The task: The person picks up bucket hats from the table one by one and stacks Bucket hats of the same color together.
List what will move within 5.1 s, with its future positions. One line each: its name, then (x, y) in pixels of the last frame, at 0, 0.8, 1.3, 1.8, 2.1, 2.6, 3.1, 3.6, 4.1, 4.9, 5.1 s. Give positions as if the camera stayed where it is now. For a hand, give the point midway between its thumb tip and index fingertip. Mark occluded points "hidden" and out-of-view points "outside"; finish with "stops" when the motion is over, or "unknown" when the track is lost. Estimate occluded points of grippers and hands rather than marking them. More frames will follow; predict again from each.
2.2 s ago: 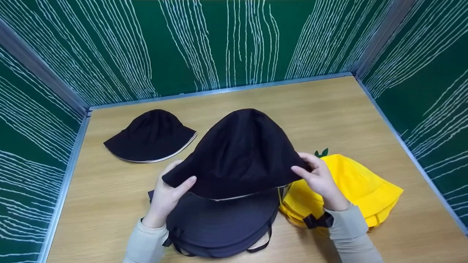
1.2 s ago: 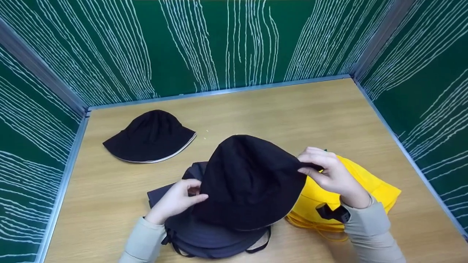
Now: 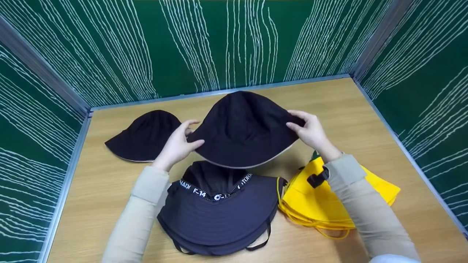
left hand: (211, 130) (212, 128) (214, 130) (212, 130) (210, 130) (213, 134) (209, 133) (177, 135) (146, 151) (139, 157) (140, 158)
right hand: (296, 116) (288, 111) (289, 117) (291, 122) (292, 123) (292, 126) (280, 119) (263, 144) (259, 183) (261, 191) (262, 191)

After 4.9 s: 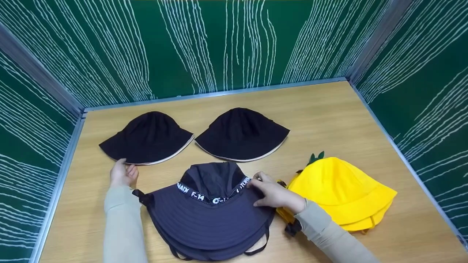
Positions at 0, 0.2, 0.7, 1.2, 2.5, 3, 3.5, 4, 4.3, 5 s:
black bucket hat with cream edge: (148, 138) (148, 138) (149, 137) (149, 137) (180, 119) (204, 143) (217, 154) (232, 155) (246, 155) (254, 185)
left hand: (135, 160) (136, 160) (147, 155) (141, 156) (168, 124) (197, 144) (209, 162) (208, 174) (201, 171) (223, 166)
right hand: (259, 195) (260, 195) (259, 194) (259, 195) (259, 194) (266, 171) (271, 163) (276, 150) (277, 142) (290, 167)

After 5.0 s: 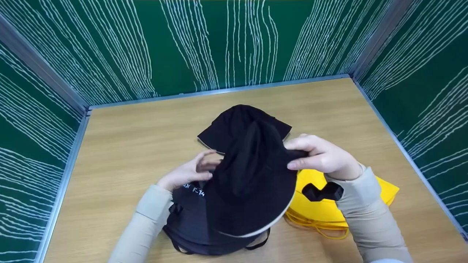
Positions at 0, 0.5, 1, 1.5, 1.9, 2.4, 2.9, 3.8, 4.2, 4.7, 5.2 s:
black bucket hat with cream edge: (253, 179) (256, 176) (253, 162) (244, 140) (240, 132) (239, 125) (241, 128) (241, 127) (241, 128) (241, 128) hidden
left hand: (224, 162) (220, 184) (211, 171) (198, 151) (200, 138) (204, 124) (207, 126) (205, 126) (207, 131) (206, 132) unknown
right hand: (289, 162) (299, 154) (304, 145) (298, 131) (295, 126) (294, 119) (295, 120) (295, 121) (296, 126) (296, 130) unknown

